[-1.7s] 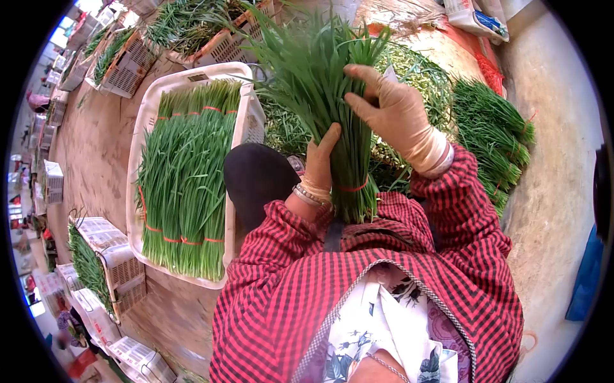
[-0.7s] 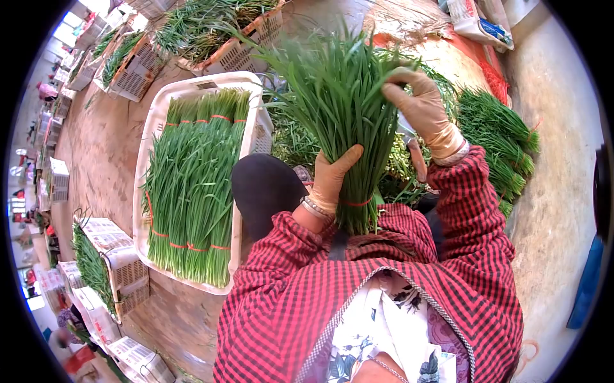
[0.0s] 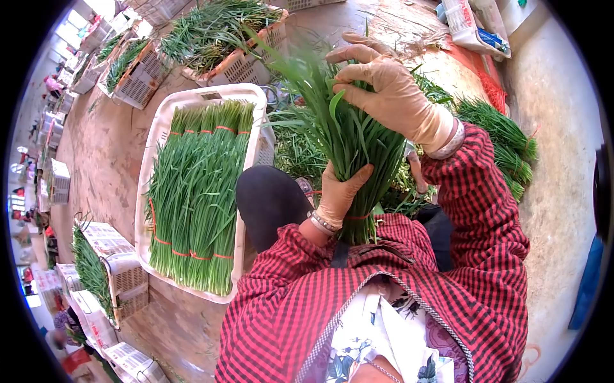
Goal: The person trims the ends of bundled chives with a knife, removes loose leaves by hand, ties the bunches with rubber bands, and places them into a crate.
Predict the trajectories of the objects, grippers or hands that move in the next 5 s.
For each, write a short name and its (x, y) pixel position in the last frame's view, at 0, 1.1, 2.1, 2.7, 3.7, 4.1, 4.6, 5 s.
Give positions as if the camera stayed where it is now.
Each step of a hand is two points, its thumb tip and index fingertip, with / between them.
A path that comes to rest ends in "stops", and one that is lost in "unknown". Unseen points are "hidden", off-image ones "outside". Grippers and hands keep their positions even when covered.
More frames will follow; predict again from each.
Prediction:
chive bundle tied with red band: (353, 144) (312, 143) (319, 158) (334, 122) (273, 184) (275, 189) (281, 187) (292, 182)
left hand: (369, 168)/(361, 152) (284, 129)/(313, 117) (215, 142)/(243, 114) (361, 122)/(339, 90) (221, 157)/(243, 138) (211, 172)/(242, 143) (235, 164)/(254, 142) (288, 153)/(260, 135)
right hand: (342, 91)/(339, 82) (364, 178)/(358, 129) (401, 171)/(388, 135) (393, 85)/(369, 51) (293, 187)/(281, 155) (261, 148)/(246, 129) (257, 138)/(259, 131) (313, 37)/(316, 34)

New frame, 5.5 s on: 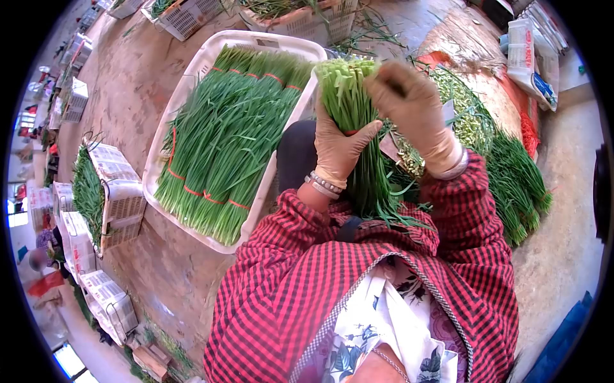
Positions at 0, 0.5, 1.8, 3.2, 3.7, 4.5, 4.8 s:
chive bundle tied with red band: (360, 144) (377, 141) (385, 144) (364, 141) (344, 156) (316, 155) (315, 67)
left hand: (379, 127)/(333, 83) (395, 136)/(347, 87) (403, 143)/(370, 90) (296, 95)/(335, 75) (284, 120)/(327, 95) (247, 114)/(280, 88) (179, 146)/(172, 143)
right hand: (368, 86)/(377, 80) (445, 61)/(446, 36) (421, 107)/(420, 84) (354, 154)/(367, 94) (351, 143)/(355, 117) (319, 167)/(320, 122) (332, 86)/(316, 41)

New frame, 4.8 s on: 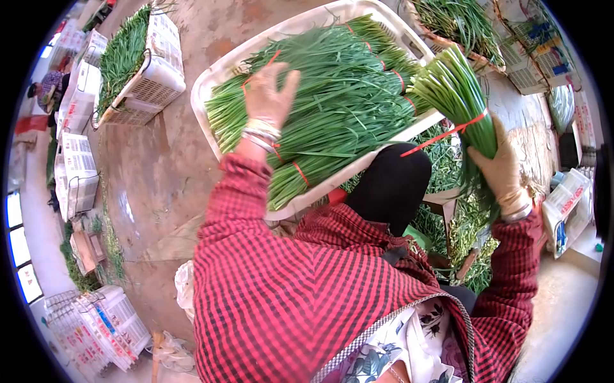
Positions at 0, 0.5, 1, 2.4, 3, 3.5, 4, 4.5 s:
chive bundle tied with red band: (472, 124) outside (261, 52) (281, 46) (268, 50) (272, 54) (279, 51) (283, 51)
left hand: (298, 76)/(285, 67) (258, 96)/(238, 92) (251, 95)/(237, 89) (279, 47)/(257, 51) (286, 47)/(262, 47) (270, 44)/(263, 48) stops
right hand: (472, 147)/(488, 110) (344, 8)/outside (312, 75)/(301, 59) (414, 92)/(409, 80) (293, 62)/(295, 56) (349, 22)/(349, 21) (309, 61)/(307, 60) (381, 39)/(383, 37)

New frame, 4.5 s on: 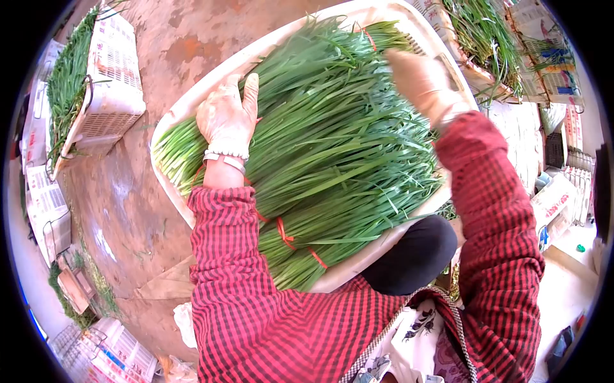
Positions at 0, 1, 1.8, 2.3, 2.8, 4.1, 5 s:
chive bundle tied with red band: hidden hidden hidden hidden (425, 317) (434, 322) (442, 327)
left hand: (255, 77)/(238, 80) (267, 83)/(239, 75) (263, 82)/(245, 75) (261, 59)/(248, 38) (459, 184)/(463, 166) (461, 235)/(441, 226) (472, 256)/(455, 243)
right hand: (392, 65)/(394, 61) (454, 50)/(459, 44) (442, 87)/(443, 87) (455, 301)/(456, 300) (393, 320)/(389, 321) (420, 316)/(416, 327) (423, 326)/(421, 322)

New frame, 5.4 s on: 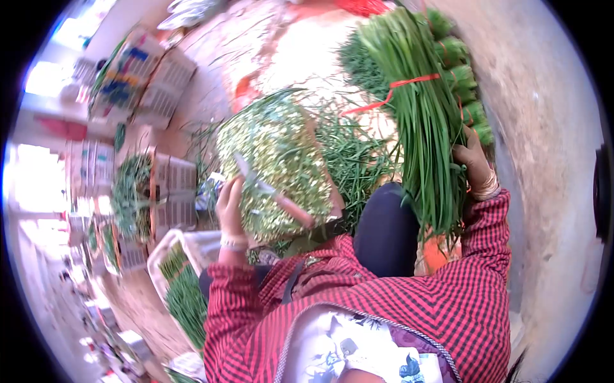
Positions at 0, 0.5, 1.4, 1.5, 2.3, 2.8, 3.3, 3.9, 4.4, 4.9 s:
chive bundle tied with red band: (422, 120) (228, 247) (230, 227) (230, 228) (230, 237) (219, 249) (210, 264) (239, 246) (225, 262) hidden
knife with wooden handle: (272, 191) (272, 191) (276, 192) (265, 199) (262, 197) (251, 202) (249, 235) stops
left hand: (236, 184)/(238, 176) (150, 258)/(153, 225) (273, 213)/(241, 179) (276, 210)/(240, 177) (276, 205)/(260, 192) (269, 207)/(258, 197) (252, 241)/(246, 223) (256, 246)/(268, 238) (203, 271)/(216, 244) unknown
right hand: (446, 147)/(435, 126) (311, 255)/(315, 247) (308, 213)/(313, 200) (303, 220)/(308, 207) (300, 211)/(309, 201) (295, 208)/(300, 198) (280, 185)/(290, 184) (259, 253)/(258, 238) (258, 274)/(257, 264) (252, 287)/(248, 282)

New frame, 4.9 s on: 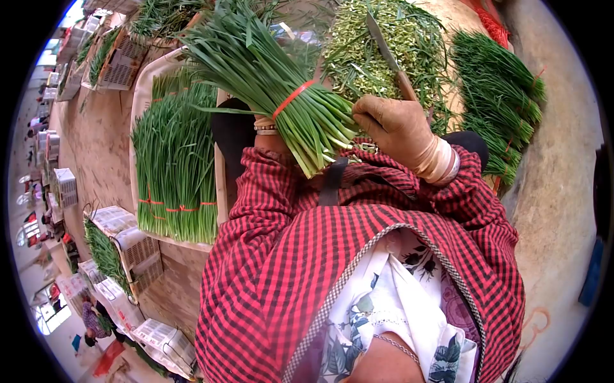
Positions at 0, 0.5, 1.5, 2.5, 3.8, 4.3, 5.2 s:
chive bundle tied with red band: hidden hidden hidden (258, 90) (341, 66) (344, 72) (335, 70)
right hand: (359, 122)/(360, 111) (403, 117)/(403, 113) (383, 124)/(384, 111) (363, 132)/(362, 125) (444, 40)/(447, 33) (361, 78)/(361, 73) (401, 80)/(395, 86)

